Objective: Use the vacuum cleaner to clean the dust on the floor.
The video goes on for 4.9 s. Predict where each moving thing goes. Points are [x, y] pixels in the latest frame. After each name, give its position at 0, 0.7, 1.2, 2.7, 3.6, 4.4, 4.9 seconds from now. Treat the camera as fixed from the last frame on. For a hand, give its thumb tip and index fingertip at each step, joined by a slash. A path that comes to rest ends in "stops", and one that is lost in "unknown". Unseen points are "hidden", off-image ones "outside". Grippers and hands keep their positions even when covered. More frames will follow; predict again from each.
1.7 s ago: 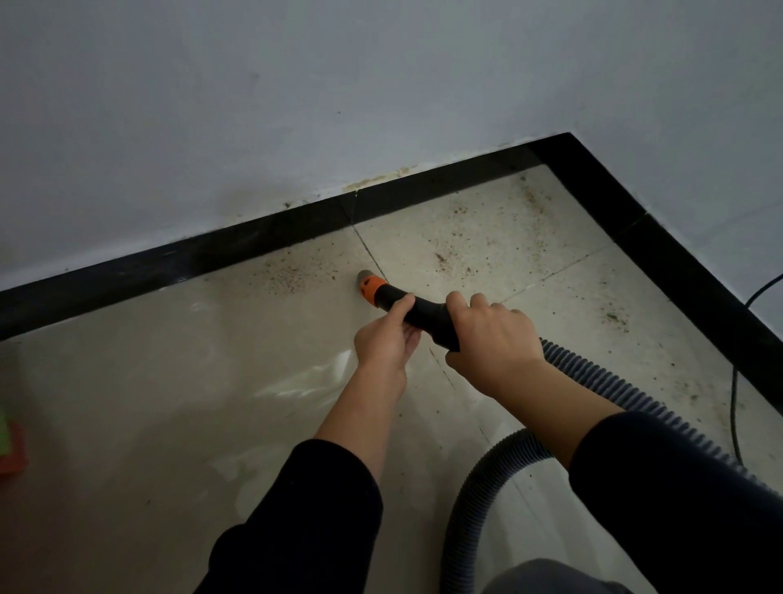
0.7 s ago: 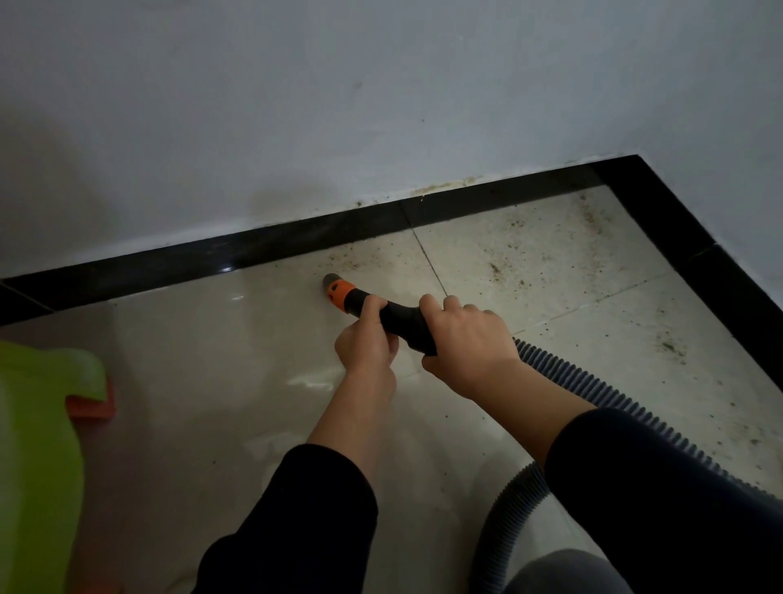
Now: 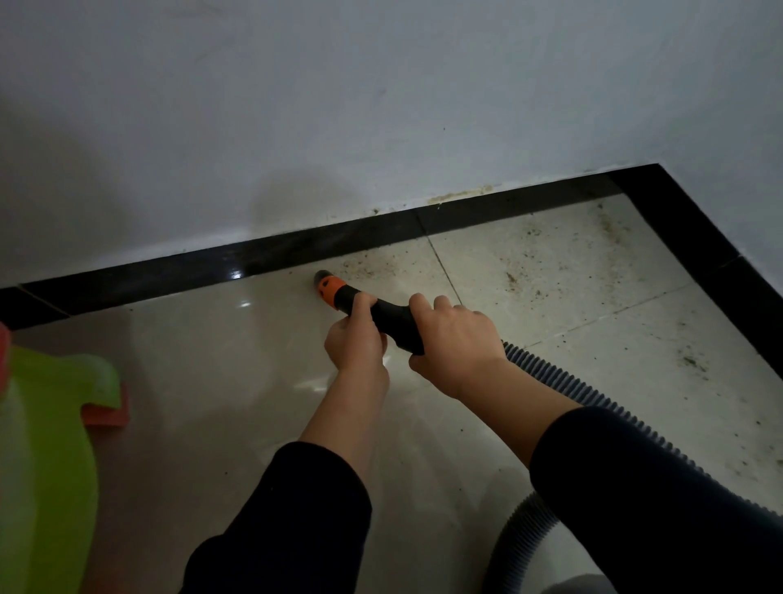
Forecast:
vacuum hose with black and orange nozzle: [391, 318] [451, 319] [490, 320] [438, 304] [377, 307] [391, 302] [429, 299]
left hand: [375, 302]/[376, 313] [436, 303]/[436, 314] [476, 302]/[476, 310] [422, 287]/[406, 290] [354, 291]/[342, 299] [371, 285]/[351, 290] [413, 280]/[391, 284]
right hand: [410, 337]/[412, 297] [467, 345]/[475, 307] [507, 345]/[519, 310] [459, 320]/[464, 283] [395, 327]/[397, 285] [407, 323]/[413, 284] [442, 321]/[454, 283]

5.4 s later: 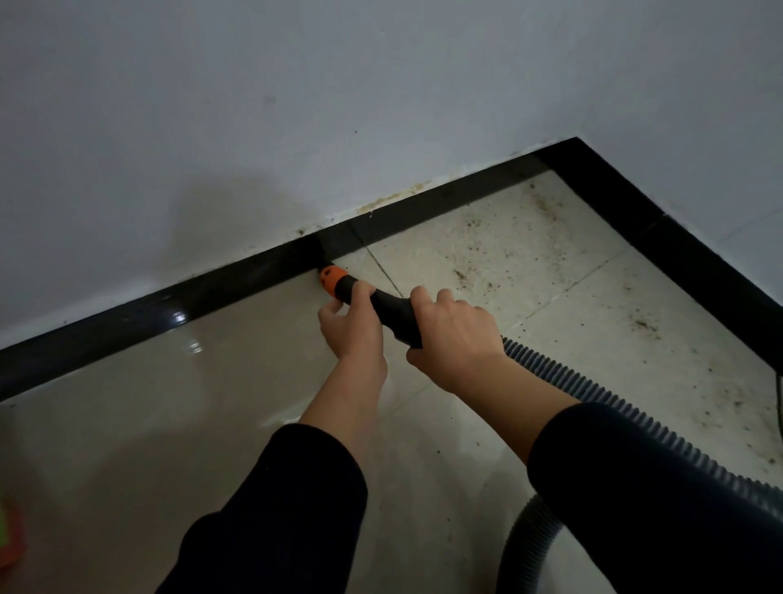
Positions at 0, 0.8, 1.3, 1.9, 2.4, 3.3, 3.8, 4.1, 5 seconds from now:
vacuum hose with black and orange nozzle: [393, 311] [425, 302] [424, 305] [466, 349] [522, 396] [633, 440] [635, 470] [623, 494] [573, 405]
left hand: [371, 293]/[352, 297] [407, 284]/[388, 289] [407, 284]/[389, 286] [446, 328]/[428, 329] [500, 374]/[481, 376] [611, 416]/[609, 426] [610, 450]/[610, 465] [596, 474]/[576, 484] [547, 382]/[538, 391]
right hand: [408, 337]/[416, 295] [441, 331]/[451, 293] [442, 330]/[452, 296] [495, 373]/[502, 332] [562, 423]/[562, 372] [674, 470]/[673, 418] [687, 510]/[667, 450] [689, 538]/[661, 478] [618, 428]/[609, 381]

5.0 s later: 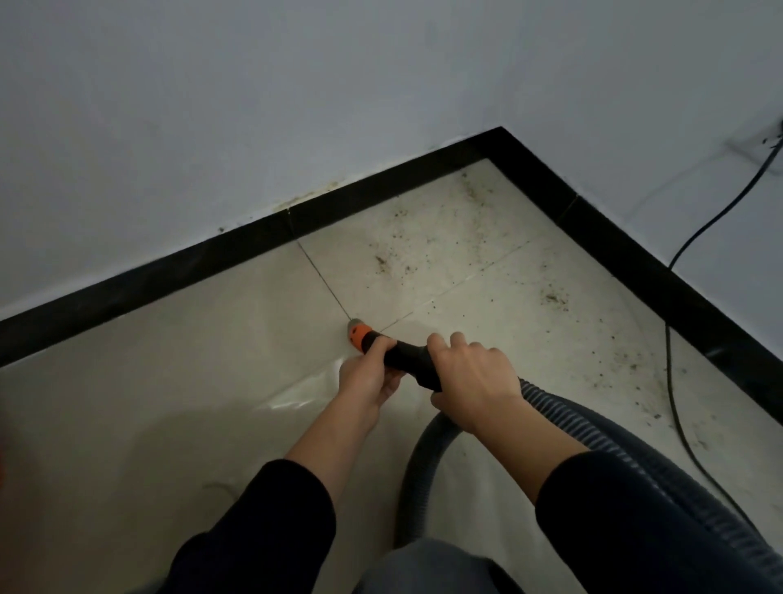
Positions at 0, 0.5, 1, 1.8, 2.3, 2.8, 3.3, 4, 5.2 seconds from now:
vacuum hose with black and orange nozzle: [410, 359] [433, 340] [474, 337] [410, 300] [383, 303] [409, 315] [415, 289] [367, 265] [375, 293]
left hand: [392, 342]/[393, 351] [420, 323]/[420, 332] [462, 318]/[464, 329] [397, 286]/[399, 292] [369, 287]/[371, 295] [397, 302]/[399, 309] [403, 274]/[403, 280] [354, 251]/[350, 256] [361, 275]/[357, 282]
right hand: [436, 375]/[434, 338] [454, 359]/[458, 323] [493, 357]/[500, 324] [426, 317]/[432, 285] [397, 318]/[403, 285] [427, 329]/[431, 297] [426, 305]/[437, 272] [376, 283]/[385, 253] [385, 310]/[394, 278]

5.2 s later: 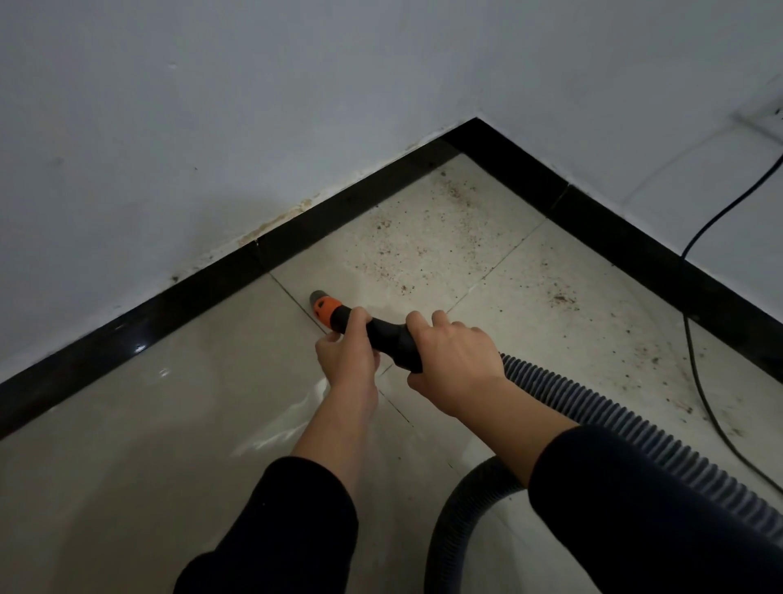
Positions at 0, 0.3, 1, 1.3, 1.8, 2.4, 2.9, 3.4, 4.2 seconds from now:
vacuum hose with black and orange nozzle: [388, 337] [403, 357] [481, 350] [495, 338] [489, 312] [476, 297] [432, 276] [399, 265] [378, 257]
left hand: [367, 317]/[360, 323] [382, 335]/[375, 343] [463, 331]/[462, 341] [480, 323]/[474, 337] [477, 299]/[474, 314] [462, 284]/[459, 296] [418, 264]/[416, 271] [386, 254]/[384, 262] [366, 240]/[364, 253]
right hand: [407, 359]/[411, 317] [427, 378]/[428, 334] [512, 367]/[511, 328] [522, 357]/[524, 319] [518, 327]/[517, 292] [504, 317]/[501, 286] [459, 296]/[457, 265] [425, 282]/[424, 253] [398, 273]/[401, 245]

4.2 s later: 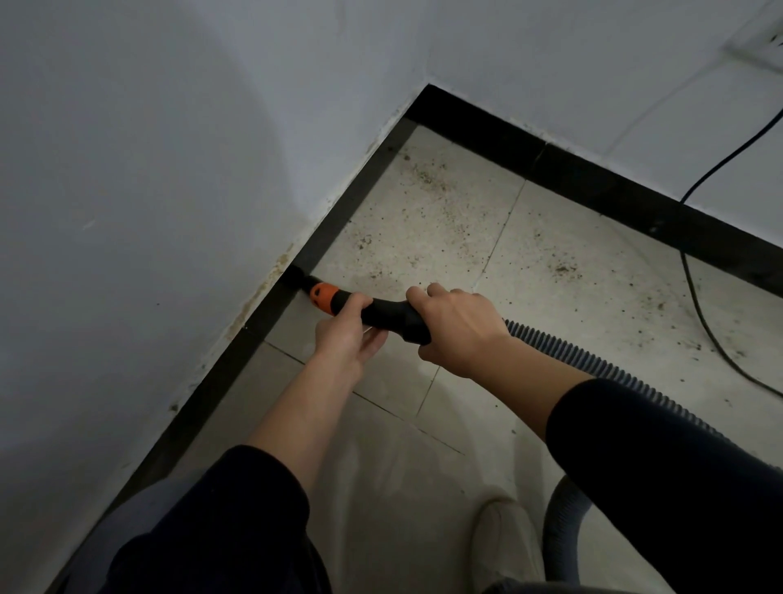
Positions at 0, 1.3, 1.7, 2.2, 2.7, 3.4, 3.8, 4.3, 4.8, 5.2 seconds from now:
vacuum hose with black and orange nozzle: [390, 316] [452, 327] [501, 342] [554, 358] [553, 346] [489, 313] [453, 301] [417, 294] [400, 291] [417, 289]
left hand: [372, 300]/[370, 308] [435, 312]/[434, 318] [484, 327]/[479, 333] [537, 341]/[533, 347] [539, 332]/[533, 337] [474, 299]/[468, 306] [438, 287]/[435, 295] [400, 281]/[399, 287] [384, 276]/[382, 282] [402, 273]/[400, 278]
right hand: [421, 333]/[413, 299] [480, 349]/[479, 316] [528, 367]/[528, 334] [583, 385]/[585, 352] [580, 372]/[585, 342] [513, 333]/[517, 305] [476, 321]/[479, 292] [441, 312]/[442, 283] [426, 311]/[425, 279] [441, 311]/[443, 277]

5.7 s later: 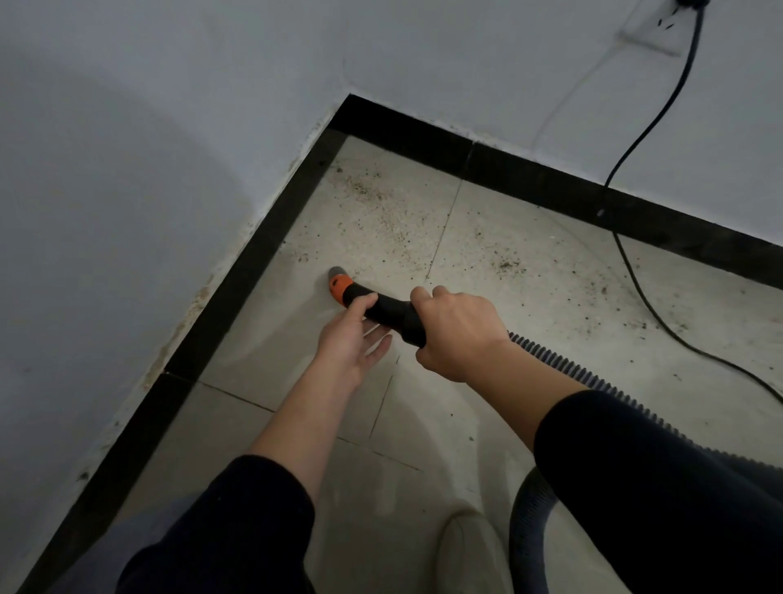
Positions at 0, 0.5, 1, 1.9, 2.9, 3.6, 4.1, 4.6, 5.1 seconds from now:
vacuum hose with black and orange nozzle: [393, 312] [429, 320] [469, 331] [532, 361] [494, 330] [459, 304] [420, 299] [391, 298] [366, 297]
left hand: [378, 298]/[379, 303] [413, 303]/[413, 308] [454, 313]/[453, 320] [518, 345]/[511, 350] [480, 311]/[478, 318] [447, 287]/[442, 295] [408, 283]/[405, 291] [376, 282]/[378, 289] [350, 284]/[350, 289]
right hand: [419, 334]/[420, 300] [456, 340]/[456, 309] [495, 355]/[497, 322] [561, 385]/[562, 352] [524, 354]/[525, 322] [483, 325]/[489, 297] [447, 321]/[448, 289] [417, 318]/[417, 286] [394, 316]/[390, 283]

